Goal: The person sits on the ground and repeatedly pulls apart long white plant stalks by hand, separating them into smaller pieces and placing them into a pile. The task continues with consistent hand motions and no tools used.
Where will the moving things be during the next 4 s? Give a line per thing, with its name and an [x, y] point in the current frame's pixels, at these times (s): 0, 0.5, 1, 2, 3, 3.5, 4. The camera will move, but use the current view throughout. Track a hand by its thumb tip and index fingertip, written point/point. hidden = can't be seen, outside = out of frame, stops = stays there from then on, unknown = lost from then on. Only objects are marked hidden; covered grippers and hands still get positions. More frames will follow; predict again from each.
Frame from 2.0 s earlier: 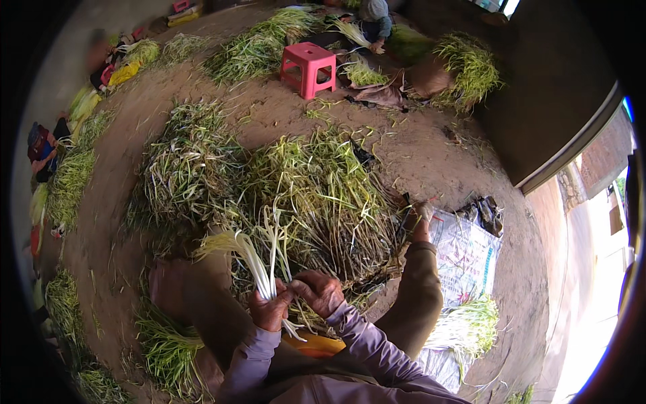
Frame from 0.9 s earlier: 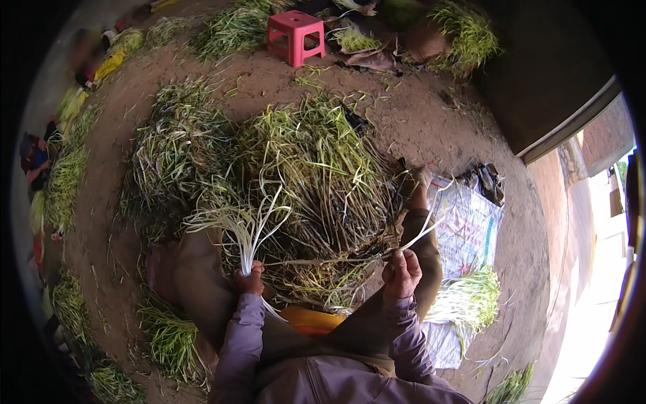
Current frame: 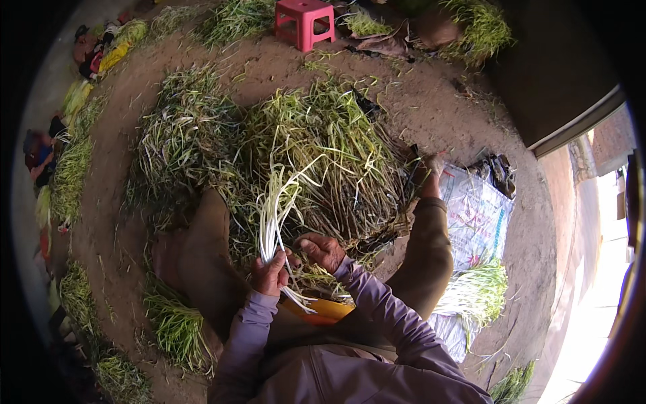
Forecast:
bunch of peeled white stalks: [268, 240] [245, 236] [191, 225] [254, 227] [272, 239] [281, 233] [286, 239]
long stalk with outer sheath: [280, 237] [266, 261] [225, 250] hidden hidden hidden hidden
long stalk with outer sheath: hidden hidden hidden [361, 146] [331, 209] [309, 233] [318, 233]
left hand: [283, 253]/[286, 254] [260, 247]/[264, 250] [201, 231]/[212, 229] [268, 242]/[274, 249] [294, 248]/[288, 248] [304, 247]/[298, 244] [307, 257]/[301, 248]
right hand: [303, 243]/[299, 242] [310, 294]/[306, 289] [348, 305]/[345, 300] [364, 160]/[367, 159] [334, 260]/[335, 254] [310, 300]/[310, 291] [315, 253]/[315, 253]

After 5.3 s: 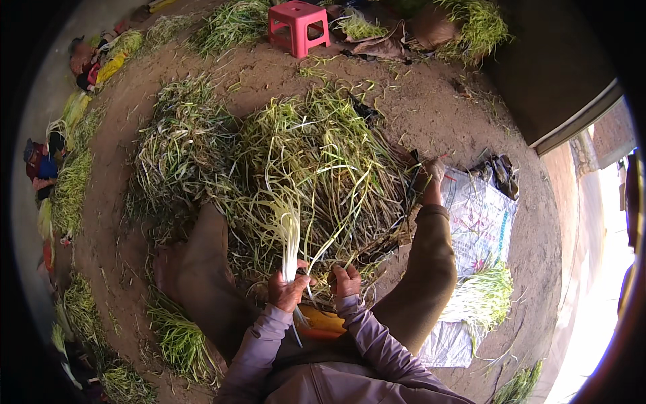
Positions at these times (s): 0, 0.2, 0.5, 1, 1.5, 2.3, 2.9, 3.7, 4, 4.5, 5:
bunch of peeled white stalks: [290, 259] [288, 259] [291, 262] [272, 262] [203, 244] [145, 246] [206, 247] [266, 260] [272, 262] stops
long stalk with outer sheath: [318, 255] [317, 252] [322, 252] [300, 255] [234, 265] [184, 266] [240, 268] hidden hidden hidden hidden
left hand: [308, 279]/[304, 266] [307, 277]/[303, 267] [309, 281]/[309, 273] [291, 274]/[288, 272] [217, 251]/[215, 251] [158, 247]/[160, 243] [216, 247]/[225, 243] [278, 270]/[283, 276] [286, 272]/[289, 278] [288, 270]/[291, 278] [292, 274]/[292, 277]
right hand: [336, 266]/[335, 268] [337, 268]/[336, 274] [317, 267]/[311, 266] [312, 284]/[315, 284] [327, 302]/[328, 297] [365, 301]/[365, 300] [294, 298]/[292, 292] [332, 256]/[333, 254] [372, 187]/[368, 178] [375, 246]/[374, 242] [375, 195]/[375, 194]

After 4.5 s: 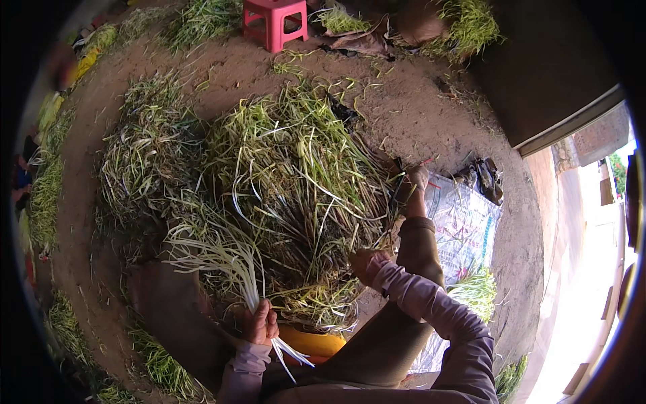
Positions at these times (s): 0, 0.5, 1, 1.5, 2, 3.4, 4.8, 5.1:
bunch of peeled white stalks: [251, 293] [251, 296] [253, 297] [254, 300] [258, 304] [238, 315] [230, 313] [226, 312]
long stalk with outer sheath: hidden [338, 200] [323, 237] [283, 299] [280, 306] [254, 305] [244, 312] [248, 324]
left hand: [264, 302]/[268, 308] [269, 307]/[268, 309] [273, 307]/[273, 309] [279, 313]/[275, 307] [284, 318]/[279, 314] [256, 331]/[259, 324] [244, 322]/[252, 320] [243, 319]/[248, 320]
right hand: [355, 266]/[354, 262] [355, 210]/[355, 208] [339, 263]/[343, 257] [298, 334]/[300, 327] [292, 321]/[289, 321] [271, 325]/[267, 321] [266, 333]/[264, 332] [280, 348]/[279, 342]

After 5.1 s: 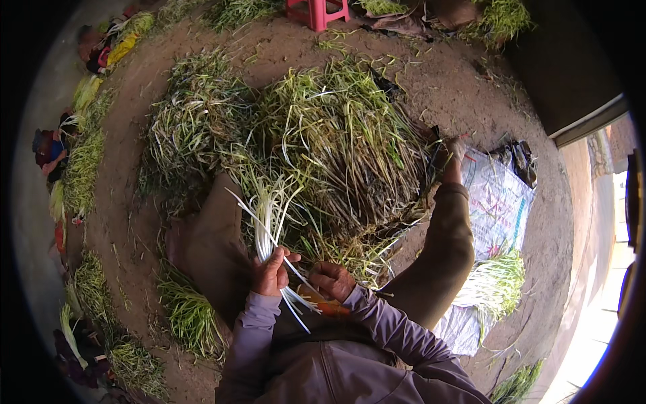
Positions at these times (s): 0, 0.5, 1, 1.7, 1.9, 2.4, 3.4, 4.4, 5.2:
bunch of peeled white stalks: [265, 242] [235, 232] [235, 231] [235, 228] [214, 229] [216, 240] [272, 241] [275, 239] [284, 241]
long stalk with outer sheath: [285, 259] [269, 265] [272, 264] hidden hidden hidden hidden hidden hidden
long stalk with outer sheath: hidden hidden hidden hidden [315, 234] [303, 238] [293, 234] [295, 233] [300, 242]
left hand: [282, 250]/[286, 254] [248, 240]/[255, 244] [248, 236]/[255, 240] [244, 231]/[253, 240] [214, 236]/[224, 239] [227, 244]/[233, 242] [302, 254]/[291, 247] [294, 256]/[294, 245] [303, 256]/[299, 254]
right hand: [312, 287]/[312, 282] [367, 314]/[363, 315] [385, 278]/[385, 274] [334, 281]/[336, 278] [325, 250]/[332, 242] [321, 263]/[321, 257] [310, 253]/[310, 245] [326, 274]/[329, 279] [316, 262]/[320, 257]

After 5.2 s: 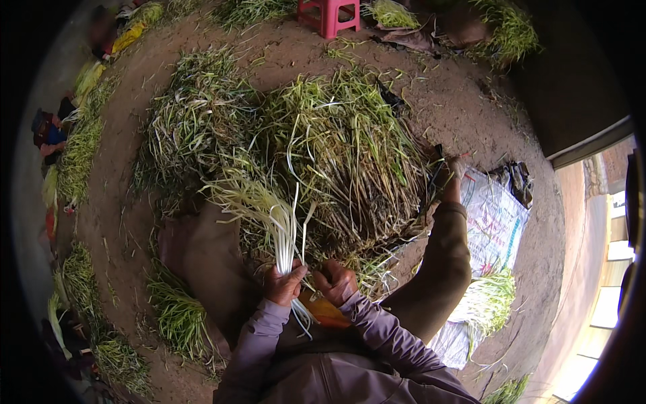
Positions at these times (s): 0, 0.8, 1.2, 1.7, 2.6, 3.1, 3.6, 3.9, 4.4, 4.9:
bunch of peeled white stalks: [285, 252] [227, 244] [173, 241] [207, 245] [250, 236] [272, 241] [238, 249] [234, 252] [249, 254] [267, 255]
long stalk with outer sheath: [301, 255] [262, 261] [223, 258] [240, 269] [278, 257] [295, 266] [232, 213] hidden hidden hidden
long stalk with outer sheath: hidden hidden hidden hidden [312, 258] [312, 258] [312, 258] [314, 255] [303, 252] [294, 266]
left hand: [304, 269]/[300, 266] [249, 252]/[247, 248] [190, 248]/[193, 238] [227, 258]/[234, 252] [265, 241]/[271, 240] [284, 249]/[292, 251] [252, 259]/[260, 265] [246, 260]/[256, 266] [272, 262]/[267, 261] [294, 271]/[281, 266]
right hand: [316, 275]/[320, 271] [350, 307]/[350, 304] [358, 304]/[359, 300] [358, 293]/[358, 290] [319, 308]/[316, 310] [305, 290]/[305, 297] [322, 312]/[317, 308] [317, 278]/[320, 274] [306, 275]/[310, 273] [299, 284]/[299, 285]

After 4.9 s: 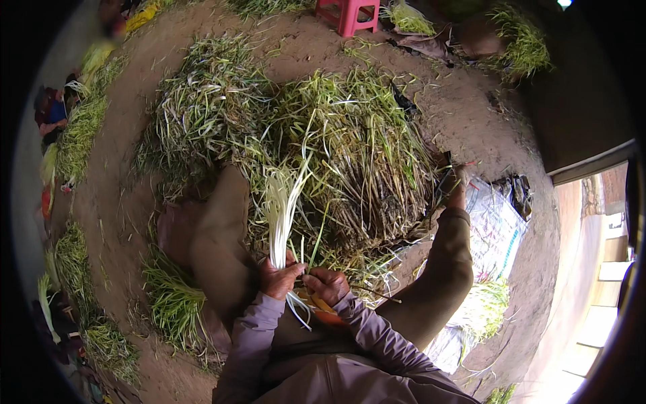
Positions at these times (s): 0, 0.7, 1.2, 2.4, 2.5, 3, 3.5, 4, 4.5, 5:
bunch of peeled white stalks: [278, 247] [256, 245] [275, 246] [261, 242] [269, 243] [309, 258] [294, 247] [269, 237] [229, 218] [238, 224]
long stalk with outer sheath: [306, 261] [288, 259] [293, 244] hidden hidden [336, 243] [314, 271] [296, 275] hidden hidden
left hand: [304, 266]/[291, 260] [284, 261]/[272, 252] [304, 265]/[292, 255] [278, 248]/[274, 246] [287, 250]/[284, 246] [321, 270]/[319, 259] [312, 256]/[310, 254] [283, 246]/[287, 249] [243, 224]/[249, 228] [252, 230]/[257, 234]
right hand: [307, 279]/[307, 280] [364, 274]/[368, 273] [348, 271]/[348, 255] [398, 263]/[397, 261] [380, 264]/[379, 260] [335, 263]/[339, 255] [323, 280]/[316, 278] [328, 301]/[325, 308] [405, 338]/[397, 341] [360, 288]/[362, 271]

